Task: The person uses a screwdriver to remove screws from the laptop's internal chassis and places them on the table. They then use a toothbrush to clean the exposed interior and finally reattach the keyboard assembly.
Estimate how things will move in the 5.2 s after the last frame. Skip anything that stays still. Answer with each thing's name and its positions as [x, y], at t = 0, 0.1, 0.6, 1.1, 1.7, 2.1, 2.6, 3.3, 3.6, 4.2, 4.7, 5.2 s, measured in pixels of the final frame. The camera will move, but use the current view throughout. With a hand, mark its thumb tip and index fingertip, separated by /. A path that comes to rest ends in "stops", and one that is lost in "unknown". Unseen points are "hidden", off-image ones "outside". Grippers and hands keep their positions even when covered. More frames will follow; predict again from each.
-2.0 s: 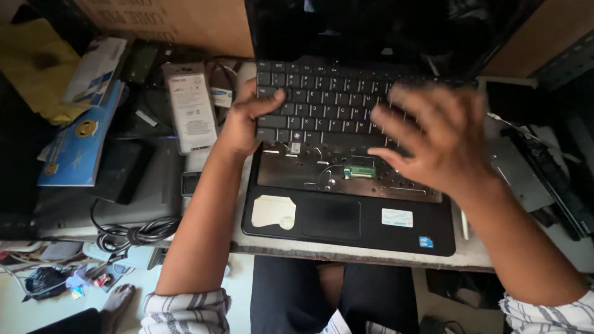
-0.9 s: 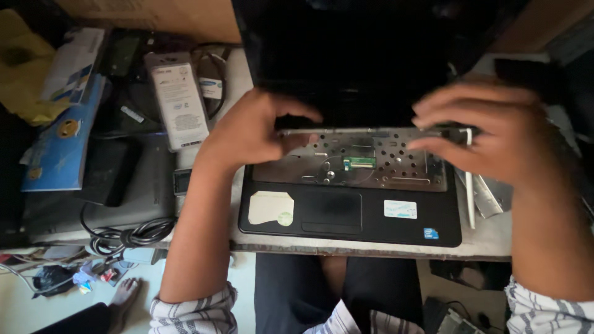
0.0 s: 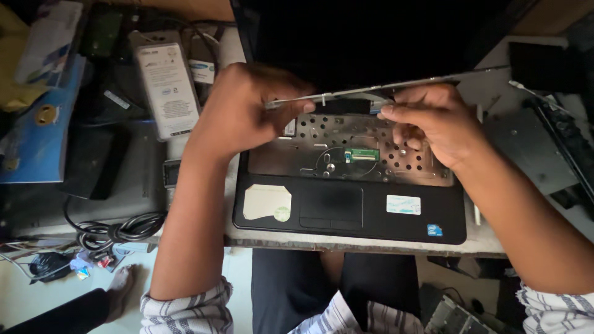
black laptop keyboard with ribbon cable: [382, 86] [382, 88] [381, 81] [371, 94] [356, 97] [360, 100] [365, 99] [364, 99] [363, 100] stops
left hand: [307, 108]/[307, 95] [306, 109]/[308, 96] [306, 101]/[303, 95] [299, 112]/[305, 97] [300, 119]/[312, 101] [306, 118]/[312, 105] [303, 117]/[314, 105] [303, 118]/[314, 105] [303, 119]/[313, 107] stops
right hand: [391, 109]/[389, 111] [392, 106]/[387, 110] [389, 126]/[385, 111] [375, 141]/[378, 136] [364, 144]/[373, 145] [365, 150]/[372, 152] [364, 149]/[368, 153] [364, 149]/[381, 161] [364, 148]/[372, 157] [363, 151]/[369, 158] stops

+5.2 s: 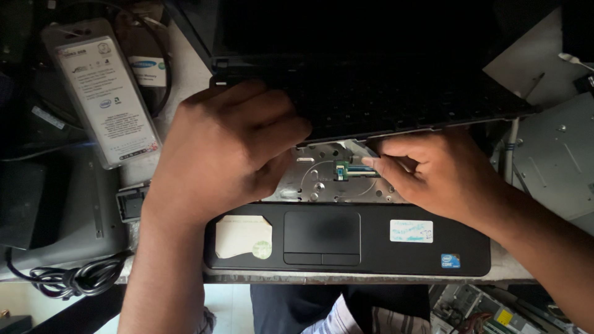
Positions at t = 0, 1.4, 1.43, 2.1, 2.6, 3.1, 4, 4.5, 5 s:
black laptop keyboard with ribbon cable: [369, 107] [364, 110] [364, 110] [359, 109] stops
left hand: [287, 139]/[298, 131] [291, 169]/[308, 163] [301, 176]/[318, 176] [332, 200]/[352, 166] [334, 202]/[350, 161] [335, 203]/[346, 166] [328, 201]/[334, 162] stops

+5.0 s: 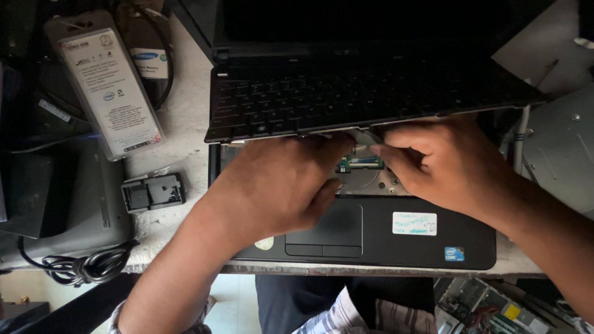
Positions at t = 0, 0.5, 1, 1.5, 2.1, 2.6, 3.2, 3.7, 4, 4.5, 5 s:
black laptop keyboard with ribbon cable: [364, 96] [361, 87] [359, 86] [365, 83] [369, 78] [369, 74] [370, 73] [375, 82] stops
left hand: [327, 189]/[338, 149] [347, 169]/[358, 149] [339, 166]/[358, 151] [346, 155]/[338, 144] [354, 142]/[344, 145] [355, 152]/[347, 141] [356, 135]/[347, 142] [348, 151]/[342, 152] [349, 145]/[339, 143] [347, 150]/[339, 150] [342, 150]/[338, 148]
right hand: [380, 153]/[389, 161] [379, 155]/[391, 165] [379, 156]/[391, 163] [377, 145]/[398, 152] [378, 146]/[390, 151] [378, 144]/[397, 151] [377, 145]/[400, 154] [377, 148]/[394, 151] [380, 145]/[379, 147] [380, 145]/[384, 152] [376, 145]/[373, 143]

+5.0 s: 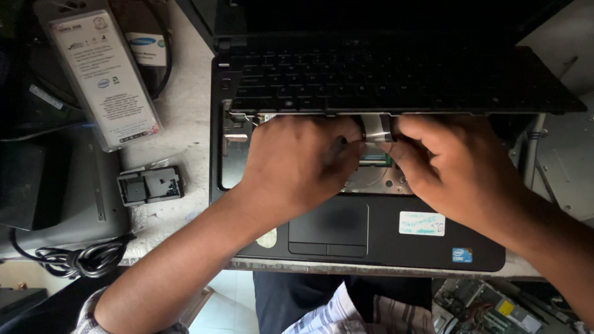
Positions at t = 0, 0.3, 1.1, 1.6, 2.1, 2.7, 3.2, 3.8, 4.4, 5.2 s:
left hand: [355, 149]/[350, 147] [357, 152]/[349, 147] [359, 153]/[351, 148] [359, 154]/[351, 149] [358, 153]/[352, 148] [357, 152]/[349, 149] [360, 151]/[350, 146] [356, 150]/[350, 147] [354, 152]/[348, 152] [354, 175]/[362, 154]
right hand: [388, 146]/[385, 144] [393, 147]/[390, 147] [393, 149]/[391, 156] [395, 150]/[394, 157] [393, 150]/[395, 154] [394, 149]/[395, 155] [391, 159]/[400, 139] [396, 199]/[394, 183] [390, 183]/[387, 161] [387, 182]/[385, 155]

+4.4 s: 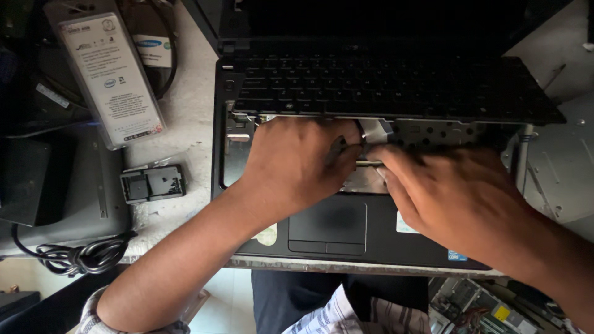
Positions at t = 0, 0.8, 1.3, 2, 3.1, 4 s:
left hand: [352, 150]/[346, 149] [352, 172]/[360, 152] [352, 172]/[349, 156] [347, 169]/[349, 151] [353, 161]/[353, 155] [355, 163]/[362, 152]
right hand: [387, 181]/[384, 159] [384, 179]/[382, 153] [388, 183]/[384, 157] [386, 167]/[393, 145] [389, 145]/[395, 141] [386, 143]/[397, 142]

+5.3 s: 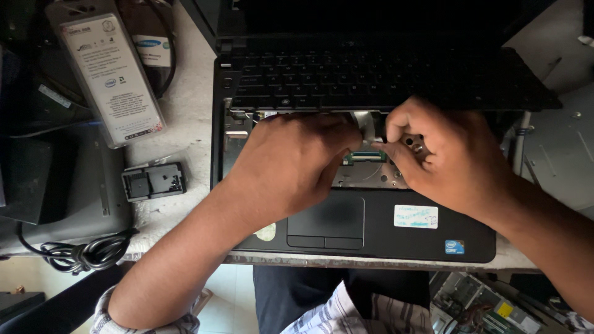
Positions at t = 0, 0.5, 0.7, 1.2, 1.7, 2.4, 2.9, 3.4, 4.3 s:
left hand: [331, 156]/[353, 147] [331, 156]/[356, 148] [347, 162]/[354, 153] [344, 161]/[353, 152] [348, 156]/[352, 149] [339, 150]/[342, 144] [341, 146]/[341, 144] [343, 150]/[338, 151] [350, 165]/[363, 147]

